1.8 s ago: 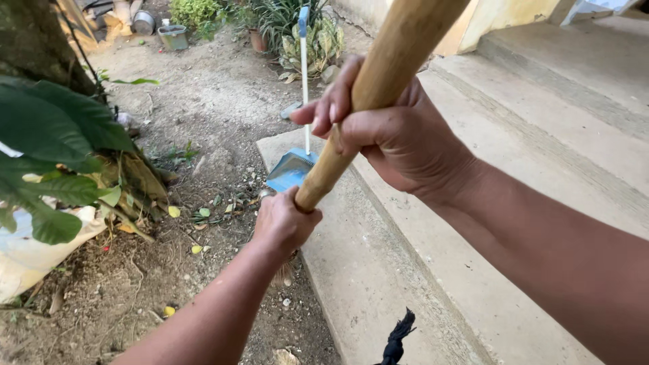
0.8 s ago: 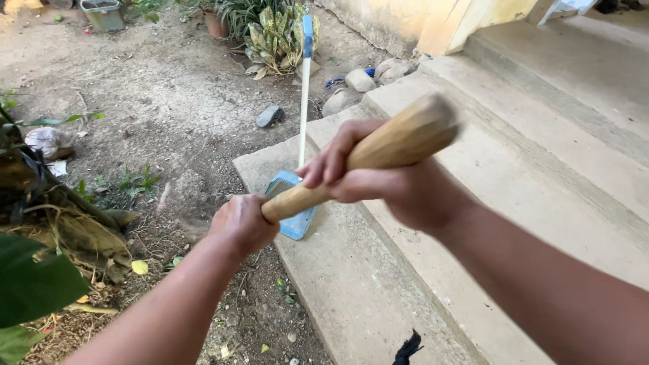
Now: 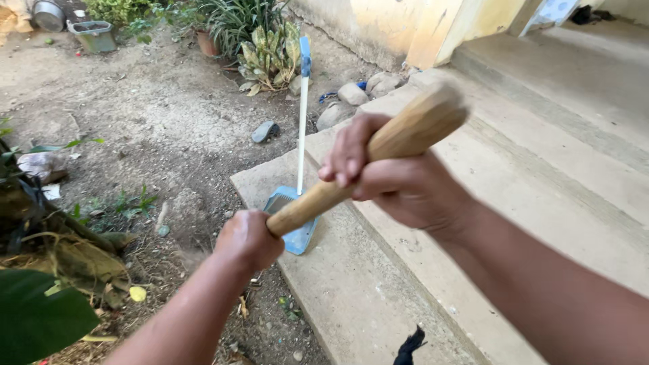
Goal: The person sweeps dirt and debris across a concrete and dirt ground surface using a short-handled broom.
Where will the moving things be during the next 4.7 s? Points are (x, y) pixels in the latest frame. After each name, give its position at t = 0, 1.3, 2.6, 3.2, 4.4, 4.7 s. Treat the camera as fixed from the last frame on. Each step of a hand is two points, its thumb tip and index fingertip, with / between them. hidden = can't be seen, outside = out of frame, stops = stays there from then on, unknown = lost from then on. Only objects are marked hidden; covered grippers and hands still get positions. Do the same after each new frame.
stick broom with wooden handle: (299, 211) (469, 334) (408, 246) (340, 218) (351, 248) (378, 363)
left hand: (274, 234)/(277, 228) (389, 319)/(387, 310) (357, 271)/(344, 264) (308, 241)/(313, 229) (319, 259)/(315, 253) outside/(324, 360)
right hand: (349, 186)/(356, 172) outside (537, 240)/(551, 230) (376, 211)/(383, 201) (406, 263)/(411, 254) outside

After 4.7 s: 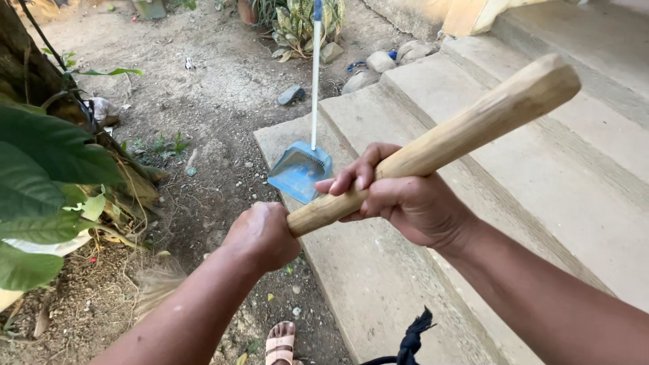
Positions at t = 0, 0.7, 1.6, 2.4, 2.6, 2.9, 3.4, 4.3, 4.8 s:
stick broom with wooden handle: (316, 214) (470, 356) outside outside outside outside hidden outside hidden
left hand: (287, 240)/(287, 233) (407, 356)/(412, 335) outside outside outside outside outside outside outside
right hand: (371, 205)/(369, 187) outside outside unknown

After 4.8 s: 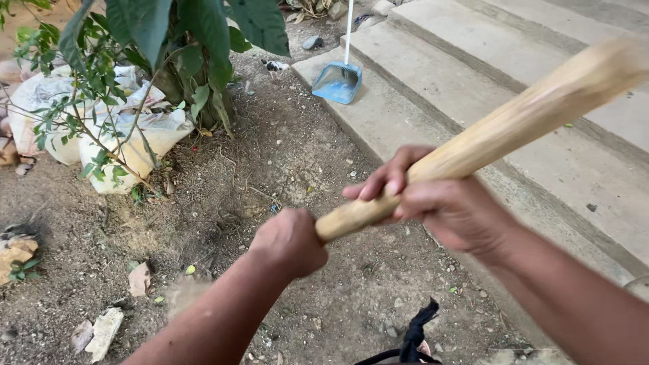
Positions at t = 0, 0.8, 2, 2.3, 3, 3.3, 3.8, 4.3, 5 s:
stick broom with wooden handle: (343, 220) (330, 260) outside outside outside outside outside outside (62, 355)
left hand: (312, 248)/(310, 243) (301, 285)/(300, 272) outside outside outside outside outside outside outside/(89, 349)
right hand: (397, 213)/(402, 198) (403, 265)/(398, 249) outside outside outside outside outside outside outside

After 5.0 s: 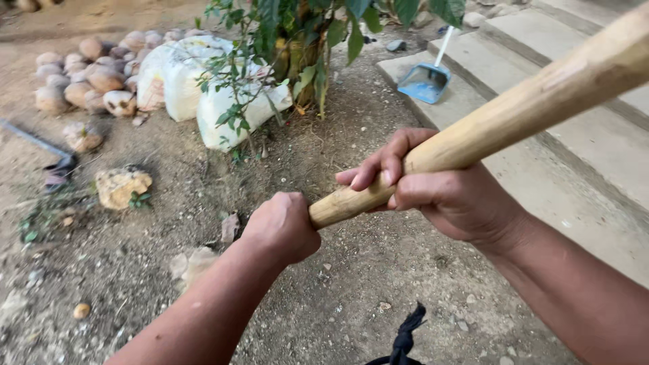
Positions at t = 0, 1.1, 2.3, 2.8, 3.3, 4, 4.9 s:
stick broom with wooden handle: (337, 206) (186, 219) (172, 258) outside outside outside outside
left hand: (305, 239)/(300, 230) (201, 230)/(211, 223) (184, 283)/(184, 272) outside outside outside outside
right hand: (401, 197)/(399, 184) (169, 228)/(160, 223) (176, 258)/(151, 248) outside outside unknown

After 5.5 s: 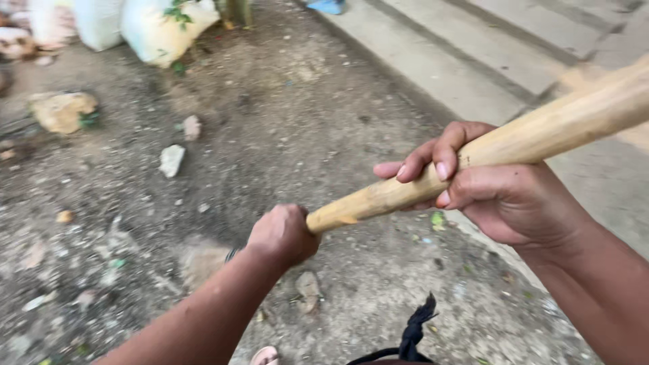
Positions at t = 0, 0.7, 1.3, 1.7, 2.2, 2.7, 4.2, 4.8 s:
stick broom with wooden handle: (340, 212) (421, 349) outside outside outside outside (623, 280) (460, 170)
left hand: (312, 233)/(303, 231) outside/(348, 360) outside outside outside (492, 331)/(495, 316) (525, 266)/(516, 254) (487, 145)/(483, 149)
right hand: (449, 197)/(453, 178) (546, 343)/(548, 324) outside outside outside outside outside (597, 163)/(587, 132)

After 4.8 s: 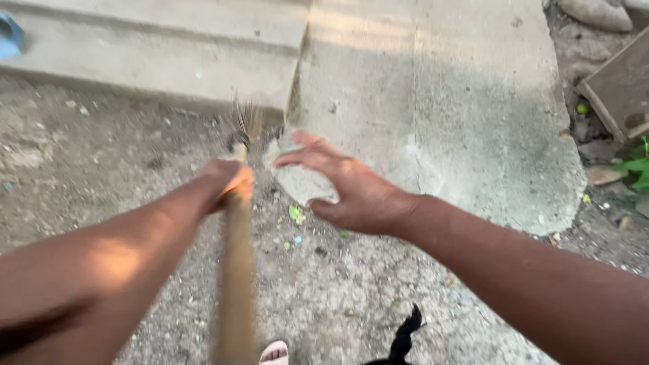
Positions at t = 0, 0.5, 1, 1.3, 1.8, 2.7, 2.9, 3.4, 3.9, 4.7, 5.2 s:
stick broom with wooden handle: (237, 228) (216, 272) (242, 227) (269, 341) outside outside (24, 215) (118, 150) (216, 160) (266, 118) (256, 220)
left hand: (245, 183)/(244, 189) (193, 284)/(191, 274) (224, 254)/(228, 245) (221, 361)/(233, 345) outside outside outside/(8, 230) (108, 170)/(111, 172) (189, 178)/(202, 167) (246, 132)/(253, 131) (226, 216)/(238, 222)
right hand: (309, 208)/(279, 176) (350, 192)/(337, 157) (401, 264)/(398, 219) outside/(429, 338) outside (71, 178)/(96, 127) (96, 166)/(124, 124) (177, 144)/(207, 108) (307, 112)/(333, 84) (355, 136)/(391, 115) (338, 195)/(389, 187)

